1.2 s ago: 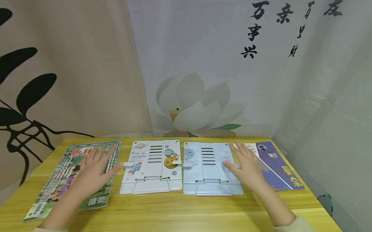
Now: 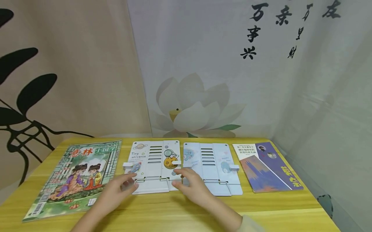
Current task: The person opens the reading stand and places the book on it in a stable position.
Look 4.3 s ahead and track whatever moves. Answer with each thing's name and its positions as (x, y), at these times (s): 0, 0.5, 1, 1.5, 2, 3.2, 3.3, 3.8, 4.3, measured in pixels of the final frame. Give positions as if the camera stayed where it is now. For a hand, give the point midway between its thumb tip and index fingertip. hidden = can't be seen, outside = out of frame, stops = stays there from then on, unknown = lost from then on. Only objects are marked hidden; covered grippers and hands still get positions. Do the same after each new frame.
left hand: (135, 178) (134, 184) (133, 183) (132, 185) (130, 174) (129, 154) (129, 154) (129, 154) (127, 149)
right hand: (170, 176) (166, 182) (164, 182) (163, 182) (166, 169) (173, 152) (173, 152) (175, 153) (175, 148)

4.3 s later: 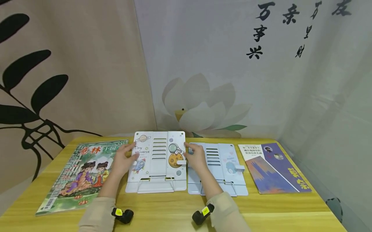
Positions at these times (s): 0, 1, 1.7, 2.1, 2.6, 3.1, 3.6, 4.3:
white book stand with astronaut cartoon: (158, 160) (154, 156) (150, 159) (148, 162) (144, 166) stops
left hand: (134, 147) (127, 136) (131, 132) (139, 131) (142, 133) (139, 134) (138, 134) (142, 134)
right hand: (180, 148) (180, 143) (172, 155) (162, 161) (147, 169) (161, 165) (168, 176) (168, 176)

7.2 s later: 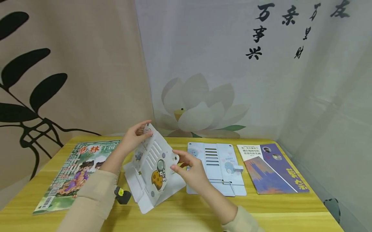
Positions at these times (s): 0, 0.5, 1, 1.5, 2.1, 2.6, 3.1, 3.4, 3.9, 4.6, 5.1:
white book stand with astronaut cartoon: (153, 164) (151, 163) (154, 158) (156, 153) stops
left hand: (148, 126) (136, 129) (132, 129) (132, 127) (130, 130) (117, 137) (90, 150) (75, 158) (50, 168) (55, 173) unknown
right hand: (169, 159) (175, 146) (177, 133) (177, 127) (178, 131) (176, 138) (165, 147) (150, 154) (123, 172) (111, 184) (112, 189)

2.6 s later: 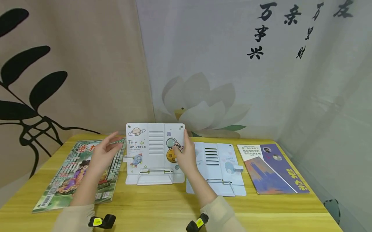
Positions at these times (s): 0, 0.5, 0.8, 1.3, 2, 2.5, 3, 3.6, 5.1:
green illustrated magazine: (84, 172) (84, 172) (84, 172) (84, 172) (84, 172) (84, 178) (79, 181) (77, 180) (91, 157)
left hand: (117, 136) (90, 149) (74, 156) (50, 167) (55, 172) unknown
right hand: (176, 137) (165, 146) (150, 153) (123, 172) (110, 183) (111, 188) (111, 191) (107, 192) (125, 161)

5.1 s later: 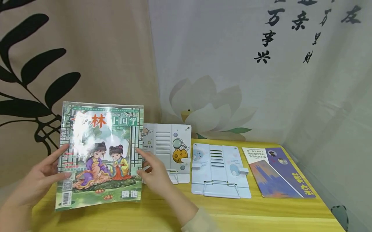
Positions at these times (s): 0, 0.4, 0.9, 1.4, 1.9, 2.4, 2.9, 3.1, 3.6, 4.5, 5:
green illustrated magazine: (102, 155) (123, 144) (137, 126) (150, 117) (162, 115) (162, 125) (162, 132) (162, 136) (162, 141) stops
left hand: (67, 159) (91, 149) (109, 134) (122, 124) (134, 122) (136, 126) (137, 130) (136, 131) (136, 134) (162, 134) (196, 159)
right hand: (133, 160) (153, 149) (167, 137) (178, 130) (186, 130) (185, 133) (183, 136) (183, 137) (183, 138) (203, 148) (221, 164)

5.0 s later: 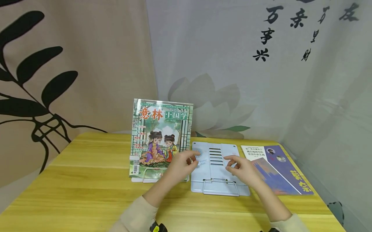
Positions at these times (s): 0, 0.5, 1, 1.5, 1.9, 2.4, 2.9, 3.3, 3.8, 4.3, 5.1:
light blue book stand: (218, 168) (218, 168) (218, 168) (218, 168) (220, 170) (220, 171) (220, 171) (220, 171) (220, 170) (224, 172) (229, 167)
left hand: (196, 158) (202, 175) (202, 184) (202, 183) (206, 187) (205, 177) (204, 161) (203, 160) (201, 161) (203, 162) (203, 152)
right hand: (221, 163) (230, 180) (230, 186) (229, 186) (233, 189) (233, 178) (235, 165) (232, 162) (233, 163) (236, 162) (241, 154)

